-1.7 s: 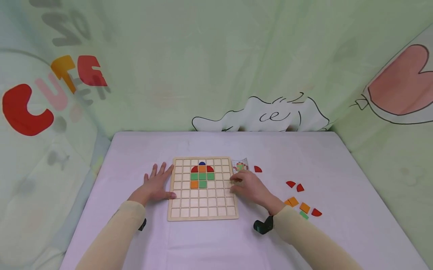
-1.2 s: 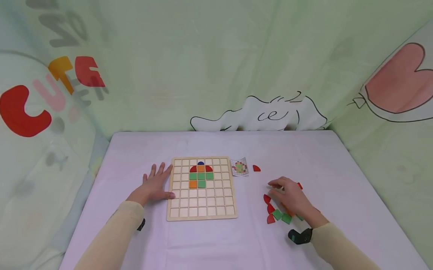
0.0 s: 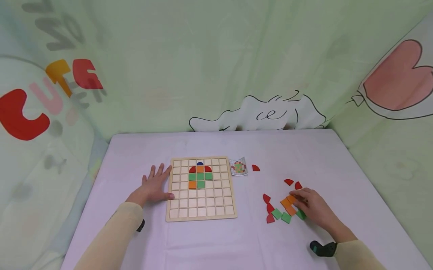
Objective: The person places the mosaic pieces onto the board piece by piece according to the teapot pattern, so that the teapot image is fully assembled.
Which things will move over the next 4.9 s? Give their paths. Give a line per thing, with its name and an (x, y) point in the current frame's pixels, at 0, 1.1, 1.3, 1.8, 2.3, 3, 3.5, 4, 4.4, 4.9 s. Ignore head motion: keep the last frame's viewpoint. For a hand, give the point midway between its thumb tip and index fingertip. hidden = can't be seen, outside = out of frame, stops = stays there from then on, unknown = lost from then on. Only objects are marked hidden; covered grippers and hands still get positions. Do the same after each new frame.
orange square tile: (292, 200) (287, 194) (281, 192) (257, 187) (236, 185) (216, 184) (210, 184) stops
right hand: (301, 200) (299, 196) (292, 194) (268, 187) (247, 184) (227, 185) (221, 185) stops

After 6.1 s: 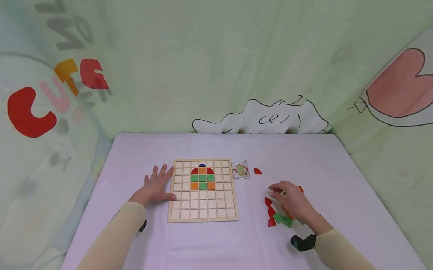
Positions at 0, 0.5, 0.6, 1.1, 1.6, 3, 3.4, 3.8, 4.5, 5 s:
green square tile: (288, 222) (288, 222) (288, 222) (288, 222) (288, 222) (288, 222) (288, 222) (287, 221) (275, 207) (241, 197)
right hand: (279, 192) (295, 201) (296, 202) (297, 208) (293, 207) (294, 225) (299, 226) (298, 224) (286, 209) (253, 197)

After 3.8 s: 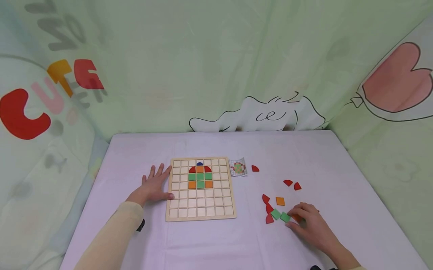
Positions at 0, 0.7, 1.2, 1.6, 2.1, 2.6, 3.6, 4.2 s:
green square tile: (285, 218) (272, 204) (239, 194) (217, 192) (211, 192) stops
right hand: (296, 221) (283, 206) (250, 195) (230, 192) (223, 192) stops

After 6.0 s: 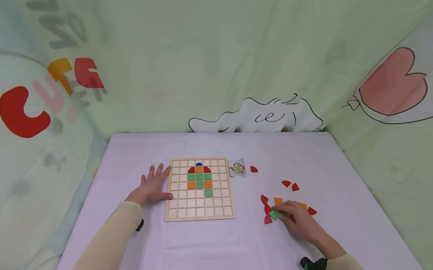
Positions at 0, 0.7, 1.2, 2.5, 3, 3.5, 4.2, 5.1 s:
green square tile: (275, 214) (274, 213) (254, 201) (198, 193) (193, 194) stops
right hand: (285, 213) (285, 214) (265, 200) (210, 193) (205, 193) (204, 192) (209, 191) (282, 195)

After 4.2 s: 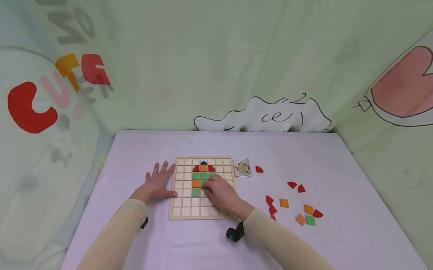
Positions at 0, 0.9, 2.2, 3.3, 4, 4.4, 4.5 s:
green square tile: (310, 220) (310, 220) (310, 220) (312, 221) (290, 210) (252, 201) (247, 201)
right hand: (213, 190) (288, 196) (320, 220) (325, 223) (301, 212) (264, 202) (259, 201)

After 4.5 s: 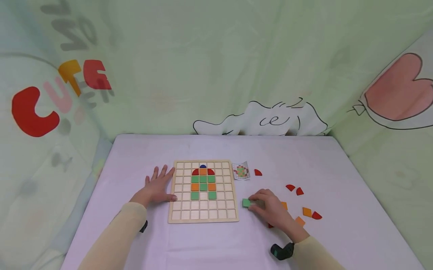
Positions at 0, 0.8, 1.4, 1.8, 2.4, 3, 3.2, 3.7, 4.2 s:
green square tile: (246, 203) (213, 203) (204, 204) stops
right hand: (258, 203) (224, 203) (217, 204) (216, 205) (215, 204) (224, 205) (236, 205) (277, 202) (294, 206)

